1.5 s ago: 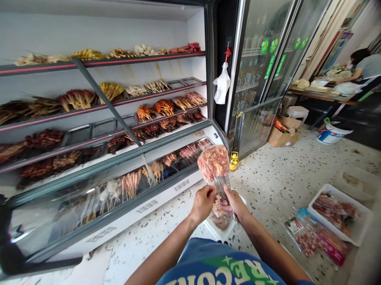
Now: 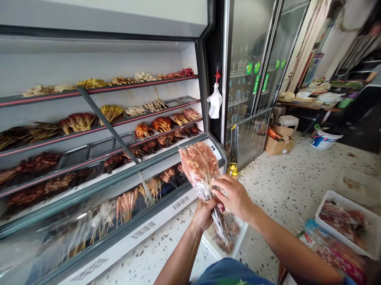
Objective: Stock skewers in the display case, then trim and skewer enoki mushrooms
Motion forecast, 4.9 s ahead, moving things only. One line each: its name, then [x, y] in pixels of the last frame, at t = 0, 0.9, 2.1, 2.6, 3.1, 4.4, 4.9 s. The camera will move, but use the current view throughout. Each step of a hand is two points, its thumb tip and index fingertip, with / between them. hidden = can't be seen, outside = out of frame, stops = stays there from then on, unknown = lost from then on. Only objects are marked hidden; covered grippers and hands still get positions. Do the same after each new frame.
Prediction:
bundle of raw meat skewers: [202, 173] [196, 180] hidden hidden [186, 177] [166, 196] [171, 193]
thin clear plastic bag: [201, 170] [194, 177] [181, 168] [183, 166] [186, 182] [175, 194] [177, 195]
right hand: [215, 190]/[213, 188] [215, 196]/[225, 200] [194, 178]/[197, 179] [194, 187]/[199, 184] [201, 188]/[196, 189] [214, 135]/[215, 136] [187, 179]/[187, 180]

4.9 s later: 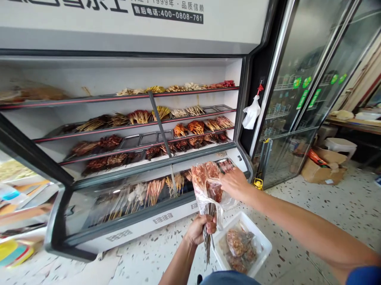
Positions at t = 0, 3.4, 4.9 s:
bundle of raw meat skewers: [207, 190] [232, 196] [246, 204]
thin clear plastic bag: [213, 194] [241, 186] [236, 196]
left hand: [214, 221]/[214, 223] [195, 197]/[196, 193] [211, 197]/[205, 198]
right hand: [224, 181]/[223, 182] [242, 236]/[246, 245] [248, 233]/[249, 238]

